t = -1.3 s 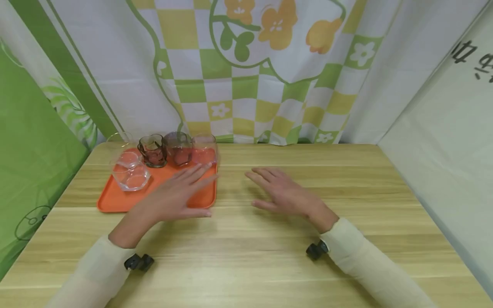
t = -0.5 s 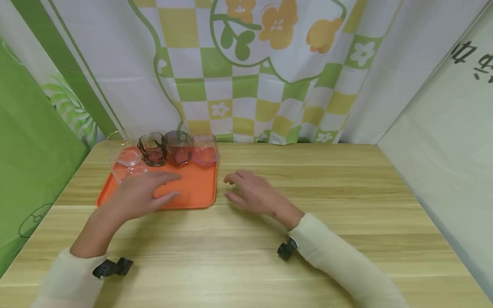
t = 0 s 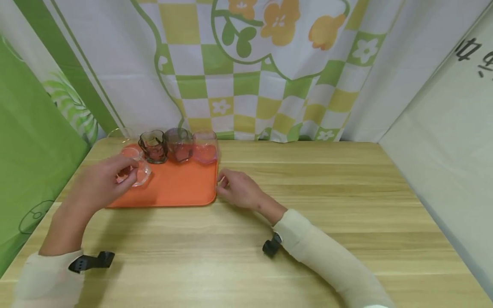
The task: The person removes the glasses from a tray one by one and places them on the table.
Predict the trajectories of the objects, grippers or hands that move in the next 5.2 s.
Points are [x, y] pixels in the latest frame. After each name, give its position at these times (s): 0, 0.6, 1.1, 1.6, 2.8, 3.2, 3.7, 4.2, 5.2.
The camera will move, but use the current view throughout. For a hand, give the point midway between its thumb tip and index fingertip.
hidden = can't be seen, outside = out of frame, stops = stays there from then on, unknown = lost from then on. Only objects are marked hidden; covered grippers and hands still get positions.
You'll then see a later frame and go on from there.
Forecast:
orange plastic tray: [161, 177] [161, 177] [161, 178] [161, 177] [174, 177] [188, 177] [203, 178] [211, 179] [211, 179]
pink tinted glass: [206, 148] [206, 148] [206, 148] [206, 148] [218, 149] [230, 149] [244, 150] [253, 152] [254, 152]
smoky gray faceted glass: [180, 145] [180, 145] [180, 145] [180, 145] [192, 146] [205, 147] [219, 148] [226, 148] [226, 149]
clear faceted glass: [134, 169] [134, 169] [134, 169] [134, 169] [146, 169] [160, 169] [174, 169] [183, 170] [184, 171]
dark patterned glass: [153, 147] [153, 147] [153, 147] [153, 147] [166, 148] [180, 148] [194, 149] [201, 149] [202, 150]
clear gold-rimmed glass: [125, 145] [125, 145] [125, 145] [125, 145] [140, 145] [154, 146] [169, 147] [177, 147] [177, 148]
left hand: [142, 172] [108, 165] [110, 170] [115, 174] [129, 175] [144, 176] [159, 176] [167, 176] [167, 177]
right hand: [221, 185] [219, 181] [219, 178] [219, 177] [231, 178] [244, 180] [258, 182] [267, 184] [266, 156]

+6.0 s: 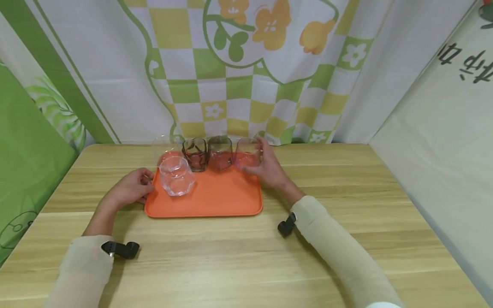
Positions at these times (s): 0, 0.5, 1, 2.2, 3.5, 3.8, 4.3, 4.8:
pink tinted glass: [248, 155] [248, 155] [252, 152] [313, 154] [339, 154] stops
right hand: [253, 152] [251, 154] [254, 151] [318, 150] [343, 150] [343, 149] [347, 146] [330, 138]

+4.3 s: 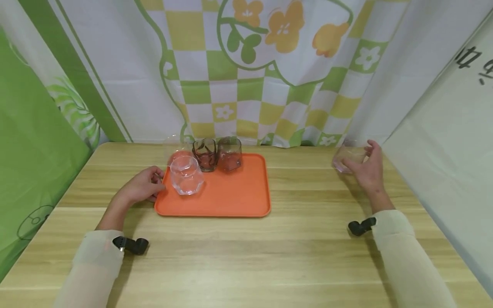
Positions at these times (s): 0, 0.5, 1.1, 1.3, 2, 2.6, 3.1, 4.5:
smoky gray faceted glass: [230, 154] [230, 154] [230, 154] [230, 154] [230, 154] [230, 154] [230, 153] [245, 149]
right hand: [358, 150] [341, 141] [282, 146] [264, 150] [239, 154] [235, 151] [234, 151] [248, 148]

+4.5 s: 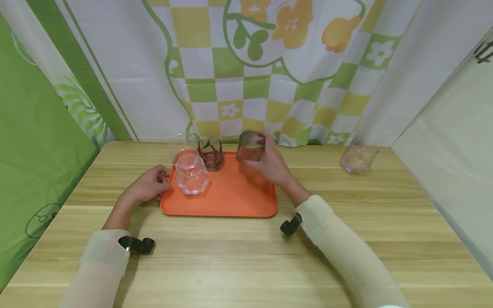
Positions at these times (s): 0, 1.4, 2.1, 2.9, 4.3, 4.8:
smoky gray faceted glass: [251, 148] [323, 153] [330, 154] [334, 156] stops
right hand: [254, 146] [327, 151] [334, 152] [339, 154] [341, 154] [353, 148]

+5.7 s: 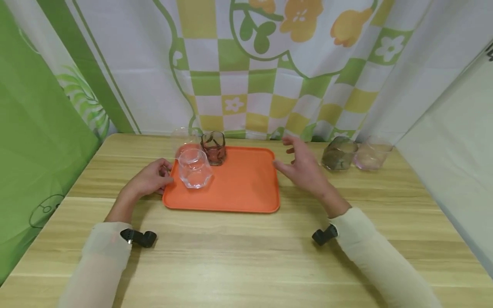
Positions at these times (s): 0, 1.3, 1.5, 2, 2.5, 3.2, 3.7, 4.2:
clear faceted glass: [195, 169] [195, 169] [195, 169] [195, 169] [195, 168] [193, 168] [196, 167] [215, 163]
right hand: [280, 150] [214, 169] [211, 169] [205, 169] [201, 168] [199, 167] [200, 168] [215, 164]

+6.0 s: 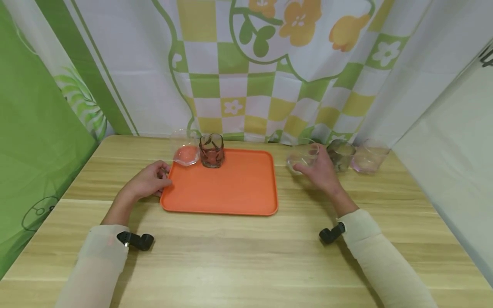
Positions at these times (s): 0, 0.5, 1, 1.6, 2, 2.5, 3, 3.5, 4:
clear faceted glass: [303, 157] [305, 155] [309, 154] [313, 155] stops
right hand: [305, 155] [308, 155] [312, 154] [316, 152] [318, 153] [319, 152] [324, 153] [317, 148] [282, 151]

